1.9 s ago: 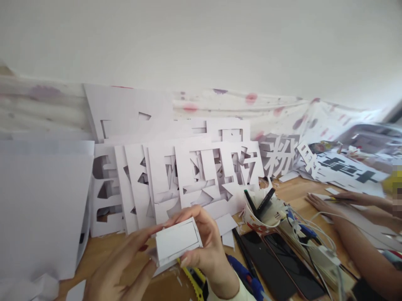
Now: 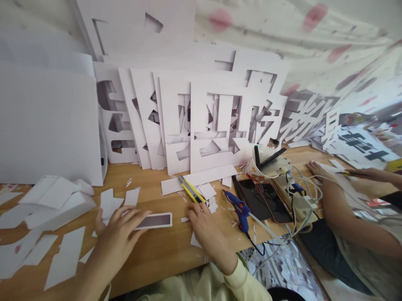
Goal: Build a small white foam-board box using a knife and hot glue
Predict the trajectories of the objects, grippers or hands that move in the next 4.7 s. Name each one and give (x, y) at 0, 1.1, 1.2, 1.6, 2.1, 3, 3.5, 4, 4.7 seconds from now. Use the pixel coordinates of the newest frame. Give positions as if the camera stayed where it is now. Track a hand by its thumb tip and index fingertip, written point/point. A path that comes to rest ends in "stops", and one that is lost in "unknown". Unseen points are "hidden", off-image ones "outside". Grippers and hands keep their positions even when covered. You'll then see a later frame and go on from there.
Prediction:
small white foam-board box: (146, 222) (151, 216) (151, 216) (151, 215) (151, 215) (151, 215) (151, 216) stops
thin white foam-board strip: hidden (175, 209) (176, 209) (177, 208) (178, 209) (178, 216) (179, 221) stops
left hand: (140, 221)/(150, 213) (150, 216)/(159, 209) (150, 217)/(159, 209) (150, 216)/(158, 209) (149, 216)/(158, 209) (151, 216)/(159, 209) (150, 216)/(159, 209) (150, 215)/(156, 209) (150, 215)/(154, 210)
right hand: (194, 217)/(185, 217) (186, 207)/(177, 209) (186, 207)/(178, 208) (187, 210)/(179, 209) (194, 210)/(179, 209) (186, 214)/(181, 218) (188, 216)/(180, 219) (188, 219)/(189, 220) (187, 218)/(196, 220)

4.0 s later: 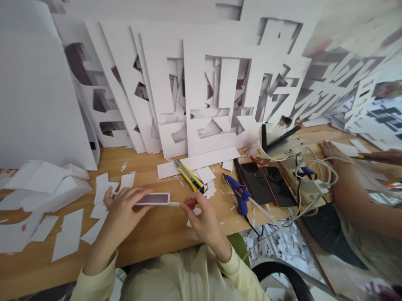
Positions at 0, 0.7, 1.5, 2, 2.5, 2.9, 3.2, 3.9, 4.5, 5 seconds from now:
small white foam-board box: (144, 199) (143, 200) (143, 200) (145, 199) (148, 199) (149, 199) (148, 201) (148, 200) (144, 199) (155, 197)
thin white foam-board strip: (175, 204) (174, 207) (184, 188) (183, 186) (177, 208) (183, 197) (169, 199) (175, 215) (185, 195) (287, 295)
left hand: (145, 199)/(152, 193) (145, 199)/(150, 194) (144, 200)/(150, 195) (147, 199)/(152, 193) (147, 199)/(155, 192) (149, 200)/(155, 192) (149, 200)/(156, 192) (148, 199)/(156, 190) (147, 198)/(154, 189) (159, 196)/(164, 189)
right hand: (183, 203)/(184, 204) (182, 203)/(191, 204) (192, 196)/(185, 198) (189, 195)/(190, 200) (178, 204)/(187, 205) (181, 201)/(189, 199) (174, 202)/(183, 199) (175, 215)/(184, 212) (190, 199)/(193, 199) (300, 295)/(298, 294)

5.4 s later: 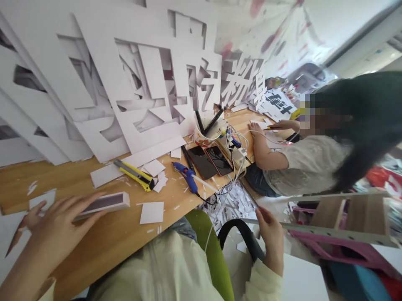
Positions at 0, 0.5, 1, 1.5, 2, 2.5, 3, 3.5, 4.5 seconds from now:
small white foam-board box: (89, 208) (101, 207) (100, 200) (95, 198) (95, 199) (100, 202) (96, 206) (108, 212) (98, 207)
left hand: (97, 206)/(100, 195) (101, 208)/(113, 198) (101, 208)/(111, 197) (95, 208)/(109, 196) (97, 208)/(110, 197) (97, 209)/(105, 199) (96, 213)/(110, 198) (100, 216)/(119, 204) (98, 217)/(99, 207)
right hand: (256, 207)/(257, 209) (176, 207)/(171, 206) (115, 217)/(134, 183) (113, 215)/(133, 176) (116, 214)/(134, 178) (100, 222)/(129, 183) (117, 213)/(129, 181) (135, 189)/(133, 175) (119, 200)/(101, 188)

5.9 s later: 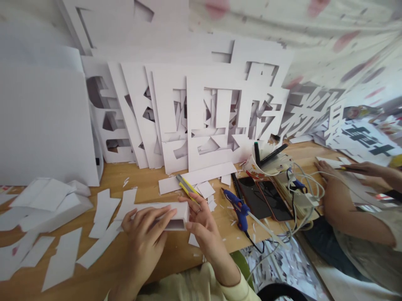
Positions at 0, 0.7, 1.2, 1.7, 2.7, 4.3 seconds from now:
left hand: (158, 219)/(178, 208) (150, 218)/(151, 201) (149, 222)/(155, 212) (148, 226)/(154, 221) outside (144, 241)/(130, 226)
right hand: (185, 225)/(188, 195) (219, 206)/(212, 218) (211, 211)/(211, 204) (230, 226)/(224, 250) outside/(248, 294) (215, 227)/(213, 229)

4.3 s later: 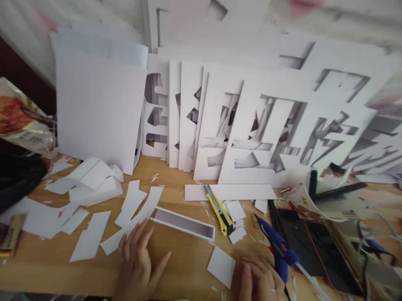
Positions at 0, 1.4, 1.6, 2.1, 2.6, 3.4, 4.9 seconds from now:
small white foam-board box: (183, 225) (183, 225) (183, 225) (183, 225) (183, 225) (175, 223) (165, 225)
small white foam-board rectangle: (237, 235) (237, 235) (237, 242) (249, 269) (241, 269) (246, 262) (246, 262)
small white foam-board panel: (236, 210) (236, 210) (236, 210) (236, 210) (207, 222) (135, 251) (147, 257)
left hand: (161, 249)/(152, 228) (176, 295)/(191, 286) outside (241, 240)/(248, 239) (249, 243)/(251, 243) (118, 281)/(120, 251) (138, 280)/(141, 271)
right hand: (245, 265)/(240, 266) (234, 244)/(229, 235) (234, 249)/(240, 239) (245, 276)/(258, 270) (244, 276)/(240, 271) (183, 233)/(183, 210) (181, 213)/(158, 207)

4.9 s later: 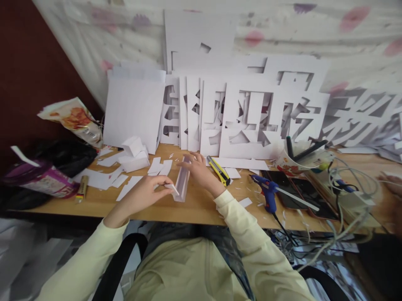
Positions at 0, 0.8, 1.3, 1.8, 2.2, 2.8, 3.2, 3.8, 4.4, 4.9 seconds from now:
small white foam-board box: (183, 179) (182, 179) (182, 180) (182, 179) (181, 180) (175, 186) (177, 184) stops
left hand: (172, 187)/(172, 189) (174, 190)/(176, 196) (176, 194)/(176, 200) unknown
right hand: (193, 169)/(177, 166) (193, 180)/(175, 180) (193, 181)/(175, 179) (193, 182)/(175, 179) (190, 182)/(174, 179) (180, 187)/(182, 192) (180, 187)/(181, 190) (181, 186)/(182, 188) (179, 186)/(181, 188) (179, 191)/(181, 192)

